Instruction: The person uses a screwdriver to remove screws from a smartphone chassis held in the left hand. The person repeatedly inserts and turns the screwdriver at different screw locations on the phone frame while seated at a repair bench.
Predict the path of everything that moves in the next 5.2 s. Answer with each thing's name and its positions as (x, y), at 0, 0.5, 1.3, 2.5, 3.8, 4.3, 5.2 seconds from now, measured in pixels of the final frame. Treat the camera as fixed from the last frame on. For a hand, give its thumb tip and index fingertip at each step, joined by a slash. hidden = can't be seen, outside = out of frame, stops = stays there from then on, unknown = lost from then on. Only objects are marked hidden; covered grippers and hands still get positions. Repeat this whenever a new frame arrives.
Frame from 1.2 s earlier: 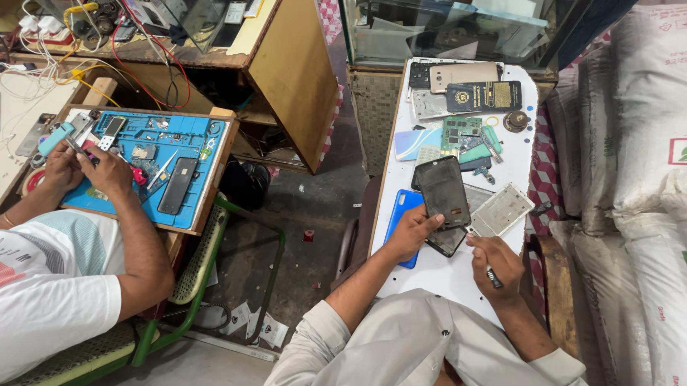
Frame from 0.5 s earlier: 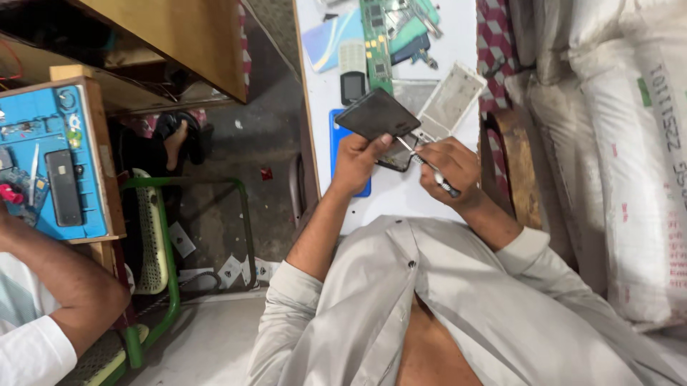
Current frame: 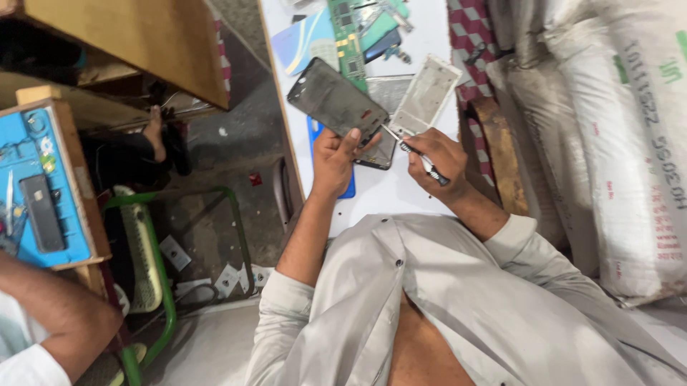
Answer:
black and silver screwdriver: (419, 158) (408, 164) (411, 164) (413, 176) (416, 174) (420, 167) (422, 163)
right hand: (410, 153)/(408, 139) (403, 160)/(399, 144) (405, 157)/(404, 145) (404, 168)/(401, 156) (405, 167)/(404, 156) stops

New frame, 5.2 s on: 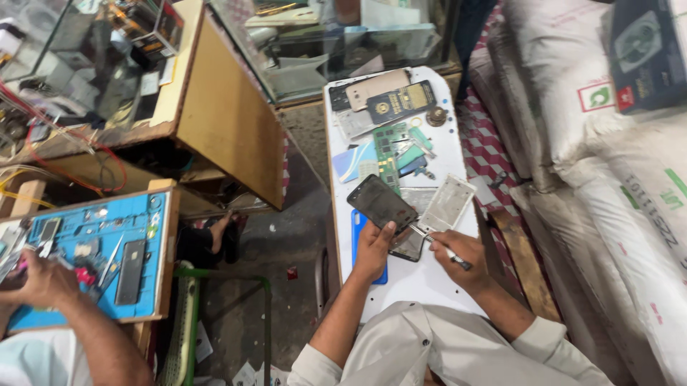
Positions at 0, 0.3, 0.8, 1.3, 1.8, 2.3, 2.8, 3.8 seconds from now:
black and silver screwdriver: (442, 249) (437, 251) (431, 256) (427, 263) (434, 257) stops
right hand: (429, 248)/(428, 238) (424, 248)/(423, 239) (422, 249)/(421, 243) (418, 259)/(418, 248) (425, 249)/(423, 239) stops

